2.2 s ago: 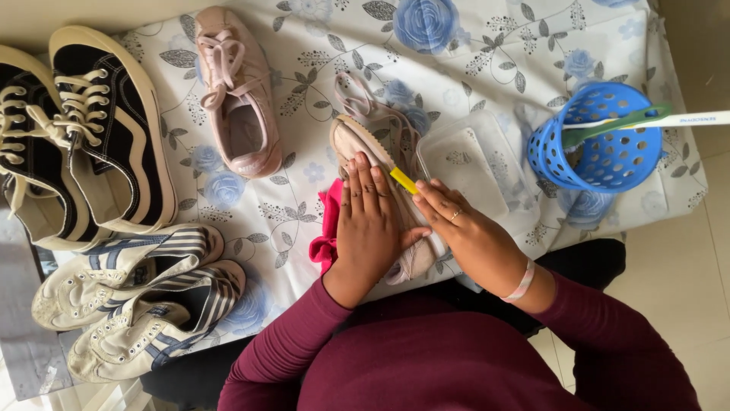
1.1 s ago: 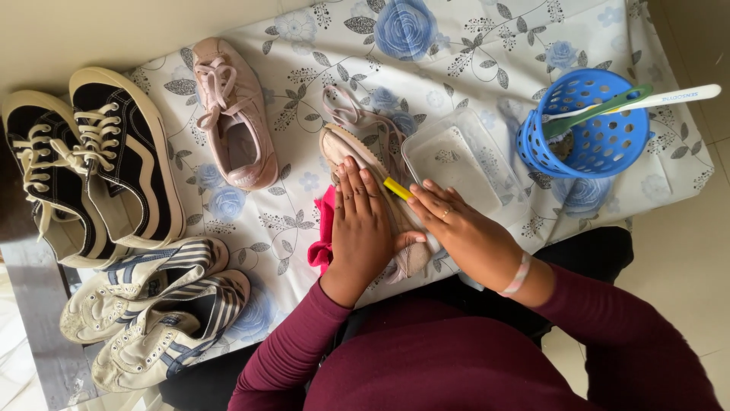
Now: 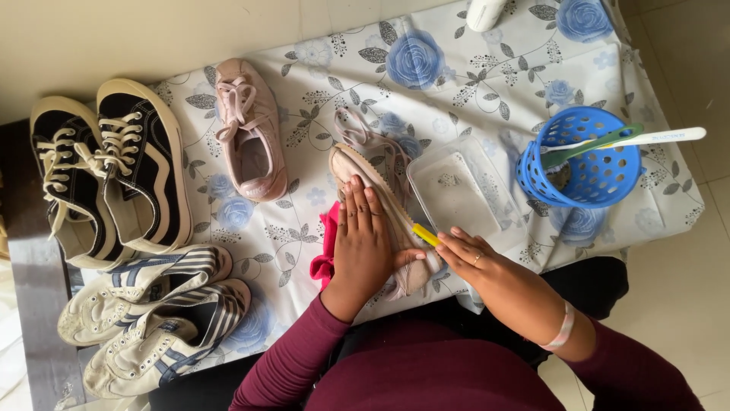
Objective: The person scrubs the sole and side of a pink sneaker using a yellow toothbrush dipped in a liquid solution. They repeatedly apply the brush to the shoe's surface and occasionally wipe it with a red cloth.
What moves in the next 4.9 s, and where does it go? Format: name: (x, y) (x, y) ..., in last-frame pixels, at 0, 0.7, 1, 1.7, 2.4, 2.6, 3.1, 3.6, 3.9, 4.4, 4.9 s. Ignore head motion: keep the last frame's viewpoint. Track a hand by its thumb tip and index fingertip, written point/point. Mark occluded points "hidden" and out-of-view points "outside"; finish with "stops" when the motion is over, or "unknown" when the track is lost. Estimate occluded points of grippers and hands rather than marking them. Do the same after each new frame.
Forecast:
yellow toothbrush: (429, 237) (425, 238) (404, 212) (411, 214) (462, 180) (459, 182) (456, 181) (460, 181) (452, 194) (453, 185) (453, 182)
left hand: (430, 255)/(367, 189) (430, 254)/(368, 190) (427, 261)/(369, 190) (427, 262)/(369, 188) (435, 258)/(433, 190) (431, 257)/(432, 192) (438, 257)/(430, 191) (436, 257)/(429, 191) (434, 257)/(426, 191) stops
right hand: (486, 266)/(437, 247) (484, 269)/(433, 249) (441, 248)/(413, 220) (453, 251)/(421, 223) (486, 218)/(467, 190) (485, 220)/(464, 191) (481, 216)/(462, 191) (497, 218)/(466, 189) (505, 235)/(459, 203) (476, 220)/(458, 192) (490, 221)/(462, 191)

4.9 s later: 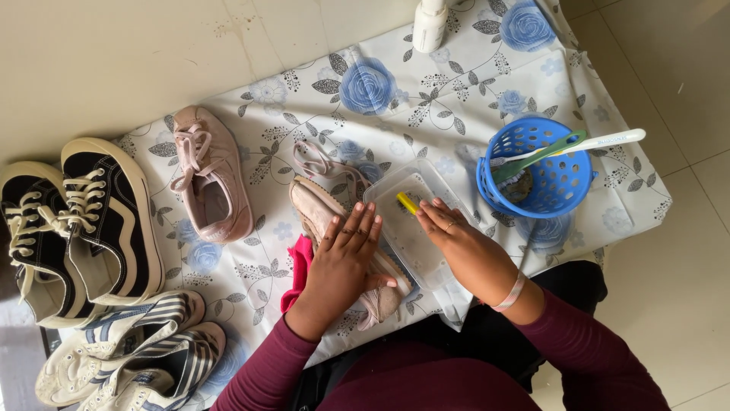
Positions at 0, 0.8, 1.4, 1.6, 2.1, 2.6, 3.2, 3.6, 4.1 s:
yellow toothbrush: (411, 205) (417, 218) stops
left hand: (398, 289)/(380, 218) (403, 226)/(396, 222) (395, 224)/(393, 223) (393, 226)/(392, 225) (392, 229)/(393, 224) (396, 226)/(394, 224) (390, 231)/(389, 232) (394, 229)/(393, 227) (395, 226)/(395, 227)
right hand: (452, 241)/(420, 214) (449, 249)/(419, 216) (449, 259)/(412, 225) (448, 260)/(412, 227) stops

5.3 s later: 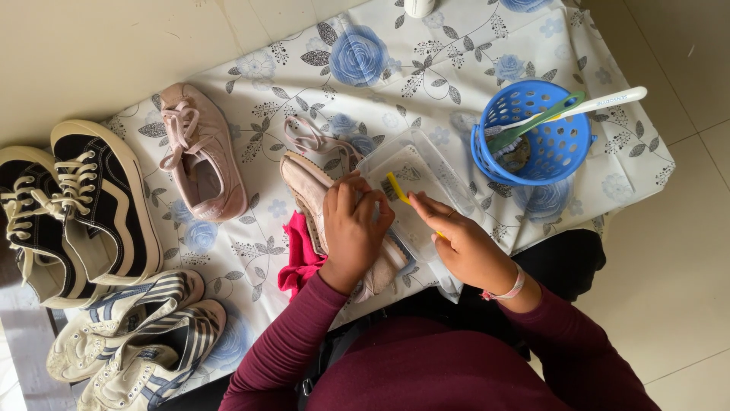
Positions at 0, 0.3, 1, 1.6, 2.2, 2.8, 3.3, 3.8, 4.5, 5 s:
yellow toothbrush: (403, 196) (408, 194) (408, 193) (410, 193) (410, 190) (410, 190) (409, 190) (412, 175) stops
pink sneaker with loose laces: (331, 216) (331, 217) (334, 217) (343, 221) (343, 217) (341, 218) (339, 219) (339, 219) (339, 220) (345, 222)
left hand: (376, 199)/(378, 200) (367, 191)/(367, 190) (362, 191)/(356, 182) (357, 193)/(339, 143) (359, 181)/(360, 180) (349, 186)/(361, 176) (348, 185)/(357, 175) (340, 189)/(350, 173) (347, 184)/(352, 180) (325, 195)/(335, 173)
right hand: (435, 236)/(404, 201) (440, 234)/(410, 197) (439, 233)/(408, 196) (438, 232)/(411, 196) (437, 228)/(411, 192) (439, 228)/(413, 190) (438, 228)/(412, 193) (453, 215)/(418, 184) stops

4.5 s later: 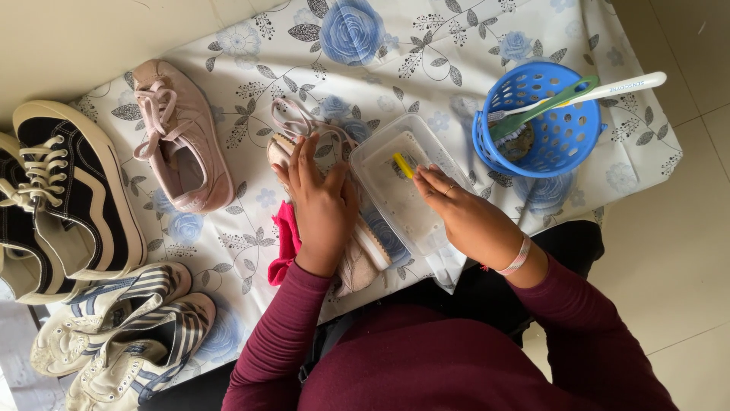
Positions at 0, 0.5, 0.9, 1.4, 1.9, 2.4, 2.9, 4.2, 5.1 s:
yellow toothbrush: (407, 170) (409, 170) (408, 164) (390, 185) (371, 218) (355, 215) (368, 229) (380, 239) (374, 226)
pink sneaker with loose laces: (332, 211) (338, 214) (333, 213) (328, 201) (326, 204) (326, 201) (323, 197) stops
left hand: (340, 174)/(345, 170) (316, 186)/(327, 163) (325, 194)/(314, 163) (391, 268)/(315, 189) (389, 285)/(316, 204) (397, 279)/(320, 204) (400, 263)/(321, 204) (399, 262)/(320, 202) (401, 273)/(320, 204)
right hand: (450, 210)/(415, 180) (448, 206)/(417, 180) (451, 207)/(416, 177) (441, 220)/(393, 190) (425, 247)/(372, 224) (407, 252)/(363, 228) (419, 272)/(377, 246) (441, 277)/(386, 258) (440, 262)/(378, 244)

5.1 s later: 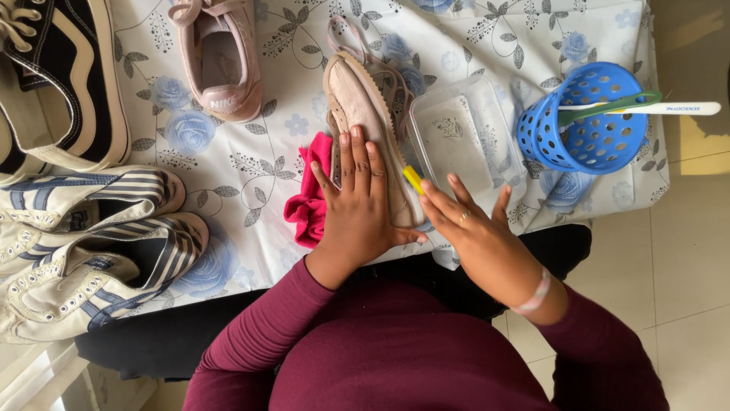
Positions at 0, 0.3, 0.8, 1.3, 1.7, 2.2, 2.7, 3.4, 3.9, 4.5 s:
yellow toothbrush: (416, 183) (415, 188) (414, 178) (423, 211) (406, 174) (421, 192) (419, 206) (415, 207) (415, 197) (421, 220)
right hand: (473, 234)/(421, 201) (470, 239)/(421, 207) (468, 232)/(417, 198) (481, 256)/(428, 231) (459, 227)/(412, 194) (479, 243)/(425, 210) (476, 252)/(423, 225) (456, 252)/(418, 222) (441, 236)/(416, 213) (438, 252)/(419, 234)

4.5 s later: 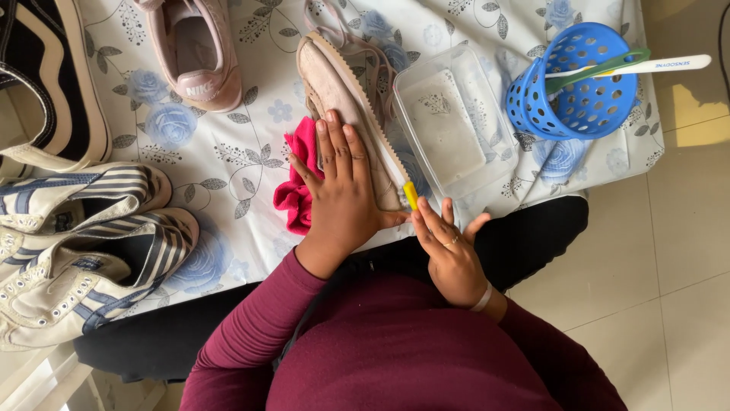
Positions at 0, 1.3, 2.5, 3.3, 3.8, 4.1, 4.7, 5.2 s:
yellow toothbrush: (413, 199) (424, 193) (407, 166) (391, 155) (398, 161) (373, 127) (368, 109) (382, 126)
right hand: (433, 230)/(411, 213) (441, 225)/(421, 208) (455, 209)/(412, 180) (432, 193)/(393, 170) (458, 205)/(400, 177) (419, 184)/(378, 145) (401, 162)/(371, 125) (427, 178)/(386, 142)

